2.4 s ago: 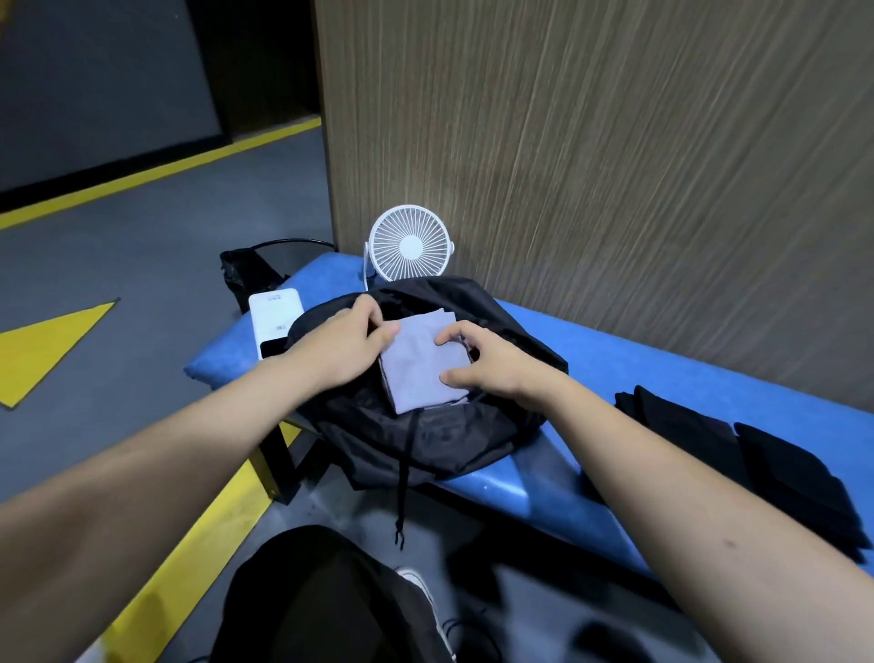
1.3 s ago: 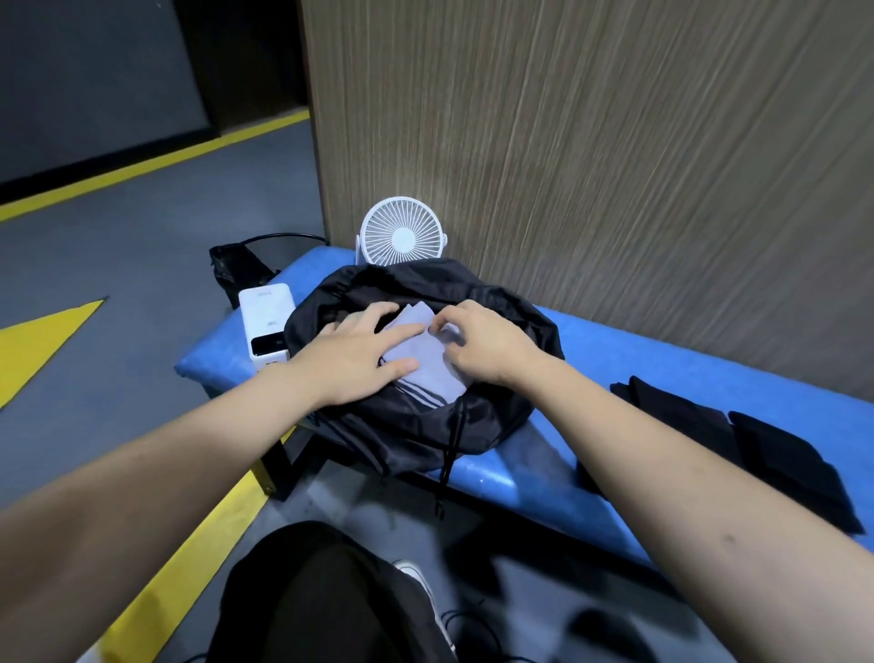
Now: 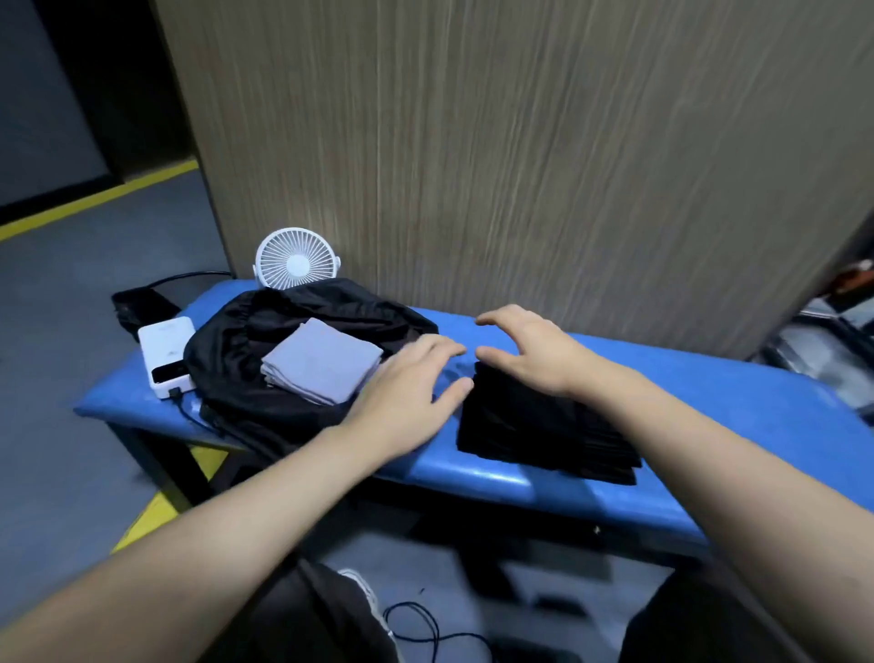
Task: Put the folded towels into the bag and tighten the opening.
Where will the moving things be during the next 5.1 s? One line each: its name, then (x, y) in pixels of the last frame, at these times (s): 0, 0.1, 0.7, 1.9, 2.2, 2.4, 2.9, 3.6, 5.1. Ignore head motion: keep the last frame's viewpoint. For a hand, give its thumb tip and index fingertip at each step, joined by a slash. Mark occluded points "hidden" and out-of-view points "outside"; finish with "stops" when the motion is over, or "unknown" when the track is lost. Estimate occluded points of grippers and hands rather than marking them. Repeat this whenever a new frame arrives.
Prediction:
wide stack of folded black towels: (508, 414) (508, 414) (518, 421) (451, 450) (452, 458) (477, 459) (424, 398) (318, 332) (326, 329)
left hand: (468, 381)/(463, 350) (498, 393)/(486, 354) (522, 419)/(506, 364) (470, 459)/(460, 478) (462, 463)/(446, 451) (466, 453)/(446, 430) (402, 372)/(373, 325) (302, 317)/(300, 272) (328, 333)/(334, 283)
right hand: (478, 351)/(479, 321) (502, 373)/(503, 335) (524, 471)/(516, 367) (459, 500)/(483, 409) (447, 534)/(488, 411) (475, 469)/(502, 384) (435, 388)/(456, 334) (327, 327)/(358, 312) (337, 365)/(361, 293)

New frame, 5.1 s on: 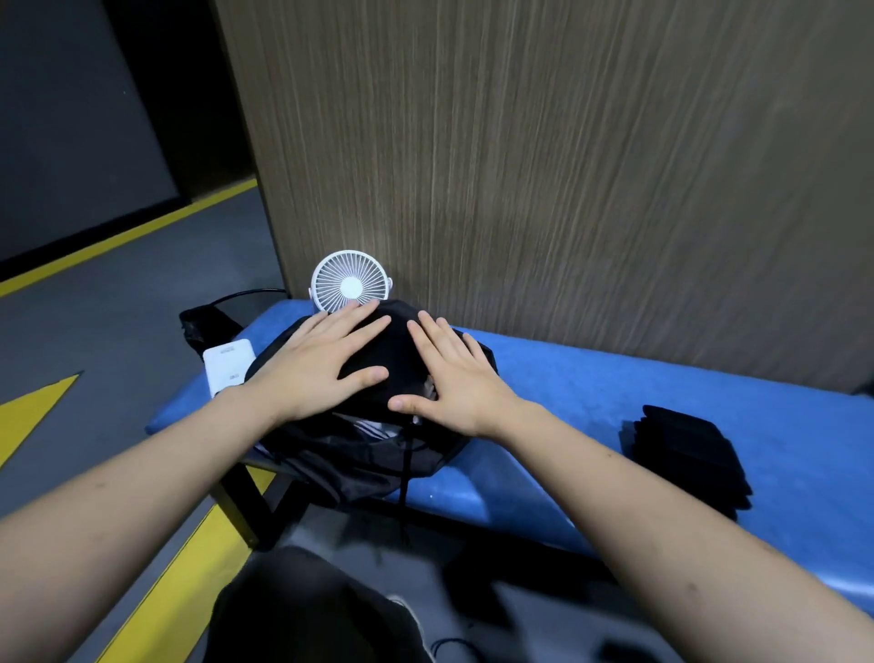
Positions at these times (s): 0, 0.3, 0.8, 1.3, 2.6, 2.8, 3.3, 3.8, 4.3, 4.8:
wide stack of folded black towels: (385, 362) (374, 383) stops
narrow stack of folded black towels: (690, 458) (690, 458) (690, 458) (686, 479) (657, 509) (636, 479) (471, 392) (422, 349) (320, 330) (304, 331)
left hand: (388, 368)/(393, 312) (528, 380)/(522, 321) (698, 428)/(657, 391) (675, 463)/(656, 418) (685, 495)/(656, 443) (653, 461)/(630, 410) (483, 375)/(472, 324) (419, 315)/(415, 283) (318, 291)/(332, 263) (300, 284)/(299, 275)
right hand: (396, 400)/(419, 322) (544, 417)/(554, 333) (721, 484)/(734, 407) (677, 508)/(682, 430) (661, 569)/(662, 462) (626, 536)/(636, 431) (486, 382)/(502, 345) (422, 331)/(440, 294) (337, 295)/(337, 269) (327, 316)/(310, 282)

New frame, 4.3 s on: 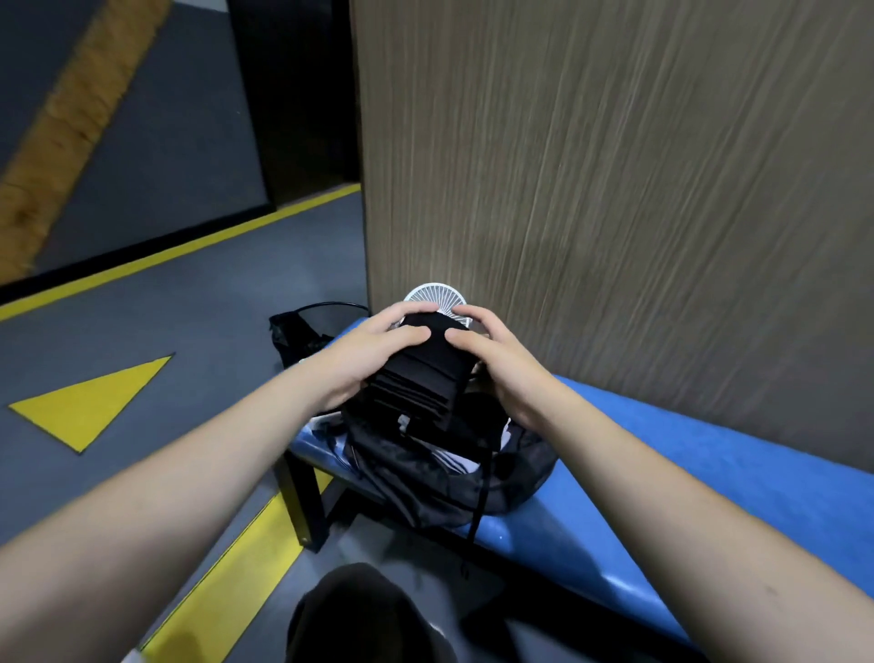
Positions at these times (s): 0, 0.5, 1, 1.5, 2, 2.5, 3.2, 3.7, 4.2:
narrow stack of folded black towels: (426, 366) (412, 365) (450, 345) (462, 372) (450, 376) (444, 376) stops
left hand: (429, 331)/(443, 306) (414, 323)/(410, 312) (432, 333)/(434, 299) (455, 364)/(461, 335) (385, 375)/(381, 366) (385, 402)/(395, 383) (389, 410)/(391, 425) (376, 466)/(393, 435) (394, 461)/(396, 460)
right hand: (445, 337)/(445, 311) (433, 354)/(421, 321) (469, 331)/(463, 310) (472, 374)/(476, 327) (441, 389)/(453, 335) (435, 392)/(446, 338) (431, 391)/(444, 338) stops

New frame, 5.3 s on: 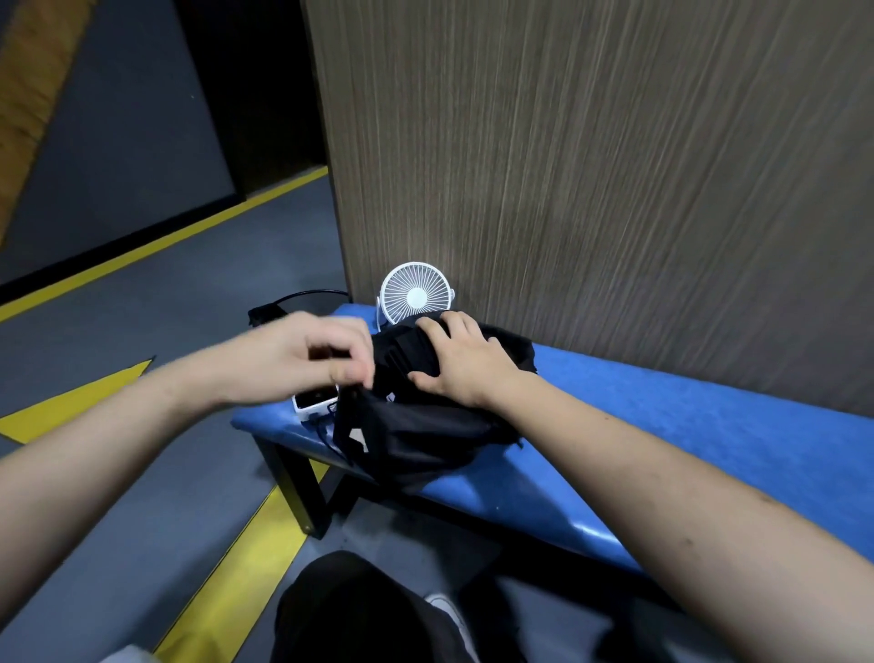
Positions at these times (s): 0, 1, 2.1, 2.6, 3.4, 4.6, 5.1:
black drawstring bag: (430, 407) (430, 403) (457, 398) (476, 357) (505, 357) (532, 436) (529, 447)
left hand: (374, 378)/(372, 383) (348, 352)/(366, 342) (336, 356)/(324, 326) (364, 231)/(345, 217) (438, 224)/(461, 209) (504, 324)/(535, 333) (608, 335)/(707, 343)
right hand: (411, 374)/(423, 317) (411, 369)/(422, 375) (582, 352)/(598, 334) (648, 292)/(669, 265) (699, 258)/(707, 238) (695, 360)/(706, 353) (669, 352)/(694, 334)

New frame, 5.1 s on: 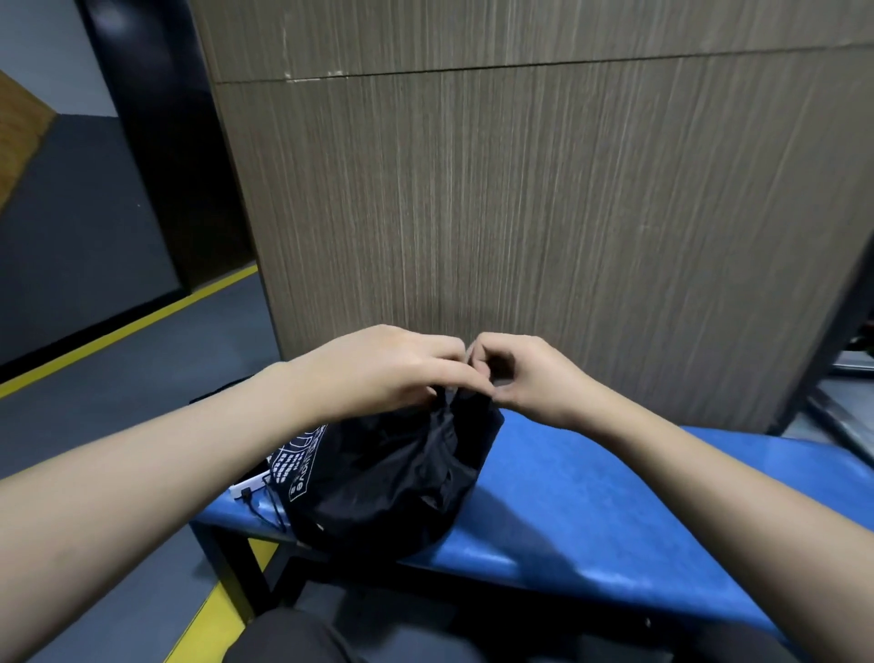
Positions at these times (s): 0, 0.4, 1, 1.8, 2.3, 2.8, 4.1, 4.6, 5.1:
black drawstring bag: (382, 472) (390, 470) (387, 479) (386, 480) (390, 484) (390, 491) (392, 479) (405, 414) (418, 433)
left hand: (428, 386)/(488, 383) (440, 386)/(484, 392) (459, 404)/(457, 387) (444, 407)/(467, 398) (434, 403)/(455, 411) (447, 412)/(458, 421) (437, 388)/(442, 393) (437, 294)/(426, 299) (460, 323)/(449, 330)
right hand: (482, 393)/(488, 378) (491, 402)/(480, 373) (509, 481)/(489, 464) (486, 471)/(474, 446) (500, 473)/(511, 489) (518, 544)/(529, 547) (531, 517)/(546, 532) (628, 377)/(651, 399) (589, 430)/(621, 428)

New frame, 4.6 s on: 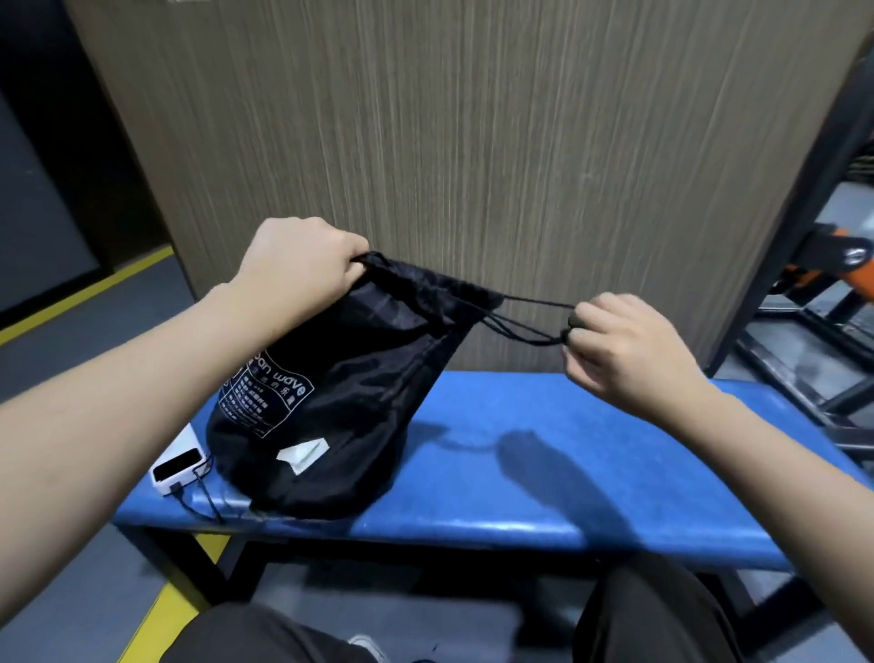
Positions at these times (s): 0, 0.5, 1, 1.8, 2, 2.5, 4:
black drawstring bag: (335, 390) (351, 409) (343, 414) (357, 433) (353, 435) (347, 432) (345, 436)
left hand: (362, 254)/(351, 261) (389, 285)/(380, 294) (392, 304)/(376, 311) (465, 405)/(477, 387) (474, 405)/(451, 401) (479, 386)/(443, 385) (474, 396)/(466, 391)
right hand: (569, 332)/(592, 353) (531, 390)/(563, 385) (465, 367)/(481, 367) (485, 391)/(490, 395) (500, 397)/(517, 405) (576, 396)/(593, 400) (488, 398)/(485, 415)

